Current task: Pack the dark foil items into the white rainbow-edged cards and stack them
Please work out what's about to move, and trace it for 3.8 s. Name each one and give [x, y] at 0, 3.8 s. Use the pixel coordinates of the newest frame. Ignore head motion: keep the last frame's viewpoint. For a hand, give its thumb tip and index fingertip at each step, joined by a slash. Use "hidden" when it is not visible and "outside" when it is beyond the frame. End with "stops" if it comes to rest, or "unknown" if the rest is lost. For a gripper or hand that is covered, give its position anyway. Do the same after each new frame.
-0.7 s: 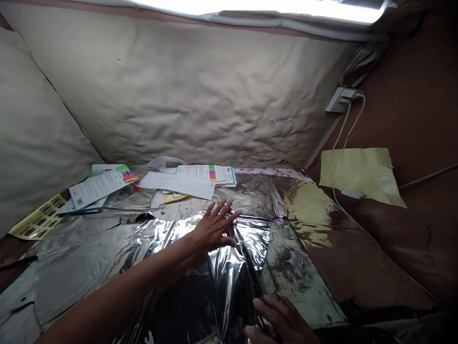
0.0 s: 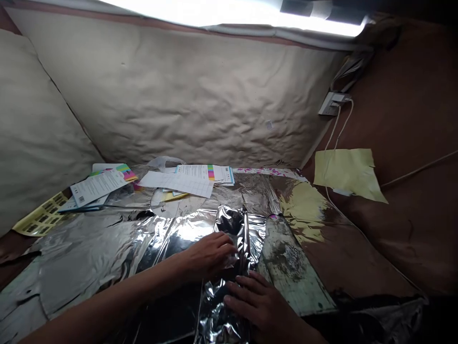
folded silver foil balloon: [230, 272] [229, 260]
left hand: [229, 267]/[238, 257] [236, 257]/[234, 226]
right hand: [245, 318]/[227, 301] [248, 247]/[252, 224]

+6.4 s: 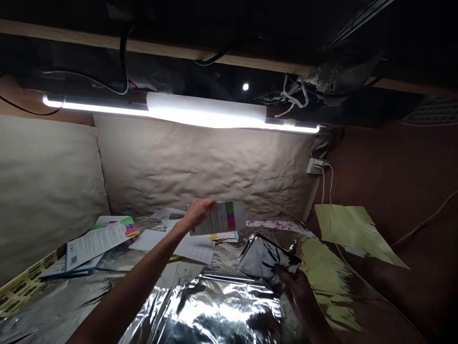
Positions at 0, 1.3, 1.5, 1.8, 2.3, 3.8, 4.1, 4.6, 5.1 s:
folded silver foil balloon: hidden [252, 287] [257, 282] [264, 271] [283, 260] hidden hidden hidden hidden
white rainbow-edged card sleeve: [216, 217] [249, 254] [247, 252] [235, 254] [236, 242] [254, 261] [256, 280] [249, 304] [250, 319]
left hand: [215, 207]/[217, 207] [248, 256]/[255, 251] [241, 272]/[254, 245] [243, 292]/[258, 251] [237, 261]/[248, 228] [250, 279]/[273, 255] [256, 287]/[260, 240] [264, 292]/[270, 271] [258, 309]/[262, 254]

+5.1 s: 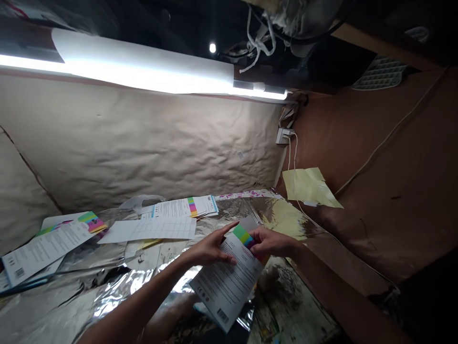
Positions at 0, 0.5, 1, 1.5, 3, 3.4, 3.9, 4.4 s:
white rainbow-edged card sleeve: [229, 274] [229, 311] [230, 317] [230, 322] [228, 330] [227, 334] [226, 340] [235, 333]
left hand: [237, 264]/[239, 220] [231, 296]/[234, 270] [233, 301]/[234, 277] [233, 303]/[234, 278] [233, 307]/[234, 276] [232, 308]/[231, 277] [231, 292]/[235, 282] [235, 305]/[239, 288]
right hand: [250, 256]/[240, 253] [240, 269]/[231, 249] [244, 265]/[242, 254] [247, 268]/[238, 266] [240, 292]/[241, 282] [240, 290]/[243, 284] [242, 285]/[242, 287] [243, 306]/[240, 304]

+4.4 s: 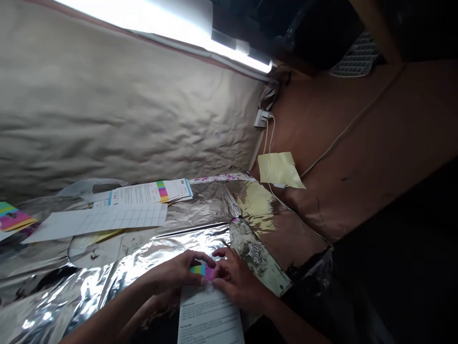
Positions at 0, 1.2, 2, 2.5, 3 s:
white rainbow-edged card sleeve: [208, 310] [184, 307] [178, 293] [185, 296] [183, 282]
left hand: [208, 286]/[213, 267] [203, 255]/[197, 244] [199, 247]/[193, 233] [202, 252]/[196, 239] [198, 238]/[195, 224]
right hand: [216, 284]/[214, 282] [206, 247]/[198, 244] [199, 237]/[191, 237] [207, 245]/[197, 239] [216, 218]/[210, 217]

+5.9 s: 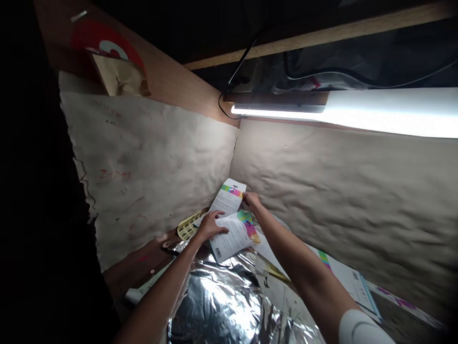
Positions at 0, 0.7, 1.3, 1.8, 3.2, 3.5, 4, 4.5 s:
white rainbow-edged card sleeve: [233, 236] [217, 222] [217, 222] [217, 222] [217, 222] [217, 222] [217, 222] hidden
white rainbow-edged card sleeve: hidden outside outside outside hidden hidden outside [230, 223]
left hand: [227, 231]/[224, 214] [342, 325]/[338, 298] outside outside outside outside outside [231, 211]/[229, 194]

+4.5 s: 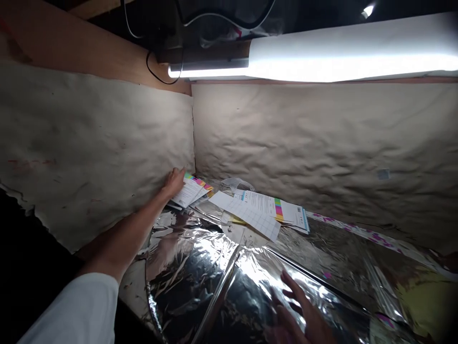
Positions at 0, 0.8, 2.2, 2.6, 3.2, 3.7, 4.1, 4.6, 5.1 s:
white rainbow-edged card sleeve: [188, 191] [174, 188] [174, 188] [174, 188] [174, 188] hidden hidden hidden hidden
white label sheet: [245, 214] [267, 204] [309, 222] [309, 222] [309, 222] [309, 222] [309, 222] [309, 222] hidden
large silver foil balloon: [218, 277] [218, 277] [200, 249] [213, 245] [200, 249] [197, 249] [199, 247] [197, 253] [223, 270]
left hand: [193, 182]/[190, 167] [195, 202]/[198, 190] [188, 193]/[193, 185] [202, 189]/[202, 185] [201, 192]/[196, 180] [179, 186]/[175, 188] [171, 192]/[170, 195] [190, 200]/[188, 193] unknown
right hand: [281, 313]/[280, 276] [270, 201]/[261, 196] [230, 184]/[237, 176] [257, 192]/[259, 188] [252, 179]/[256, 179] [243, 174]/[241, 177] [228, 179]/[231, 175] [196, 183]/[198, 186] [335, 275]/[337, 287]

